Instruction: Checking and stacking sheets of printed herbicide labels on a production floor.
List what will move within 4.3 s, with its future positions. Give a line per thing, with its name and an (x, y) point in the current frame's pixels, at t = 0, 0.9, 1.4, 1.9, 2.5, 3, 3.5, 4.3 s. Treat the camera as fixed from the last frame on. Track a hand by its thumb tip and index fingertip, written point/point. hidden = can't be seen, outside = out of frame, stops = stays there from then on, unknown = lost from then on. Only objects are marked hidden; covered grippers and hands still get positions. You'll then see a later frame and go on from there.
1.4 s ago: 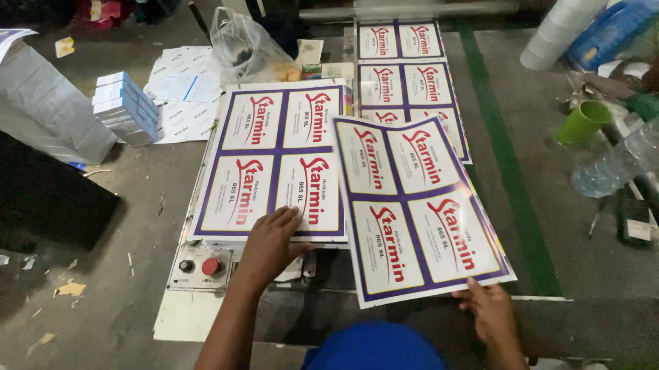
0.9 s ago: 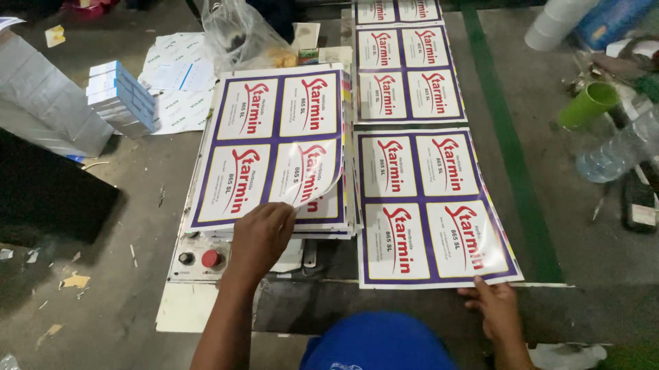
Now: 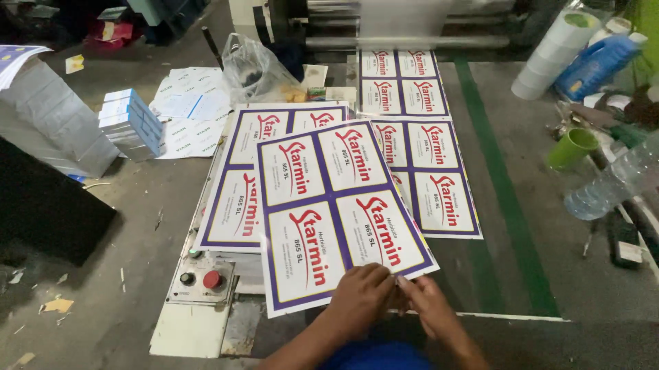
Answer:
Starmin label sheet: (335, 203) (432, 244) (422, 227) (413, 190) (419, 147) stops
Starmin label sheet: (249, 168) (282, 169) (284, 176) (283, 181) (349, 206) (427, 236) (423, 235) (389, 125)
Starmin label sheet: hidden hidden hidden hidden (252, 169) (281, 169) (292, 168) (330, 201)
left hand: (390, 297)/(391, 281) (307, 237)/(304, 232) (309, 246)/(306, 242) (316, 255)/(314, 249) (373, 281)/(369, 264) (310, 254)/(309, 234) (317, 242)/(314, 239) (391, 293)/(384, 287)
right hand: (404, 281)/(396, 279) (492, 326)/(491, 319) (476, 308)/(475, 302) (455, 269)/(452, 265) (419, 282)/(414, 276) (491, 322)/(489, 316) (483, 321)/(480, 315) (409, 292)/(399, 287)

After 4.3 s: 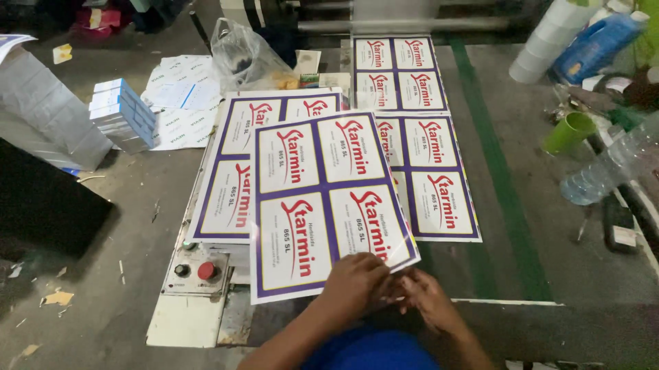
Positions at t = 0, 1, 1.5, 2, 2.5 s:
Starmin label sheet: (324, 192) (421, 232) (406, 218) (399, 177) (399, 177)
Starmin label sheet: (241, 159) (272, 159) (276, 165) (291, 179) (340, 191)
left hand: (389, 282)/(381, 277) (299, 226)/(298, 218) (307, 237)/(305, 231) (335, 256)/(333, 249) (372, 278)/(368, 258)
right hand: (407, 280)/(396, 275) (501, 313)/(499, 308) (477, 297)/(476, 294) (444, 281)/(439, 273) (417, 280)/(409, 272)

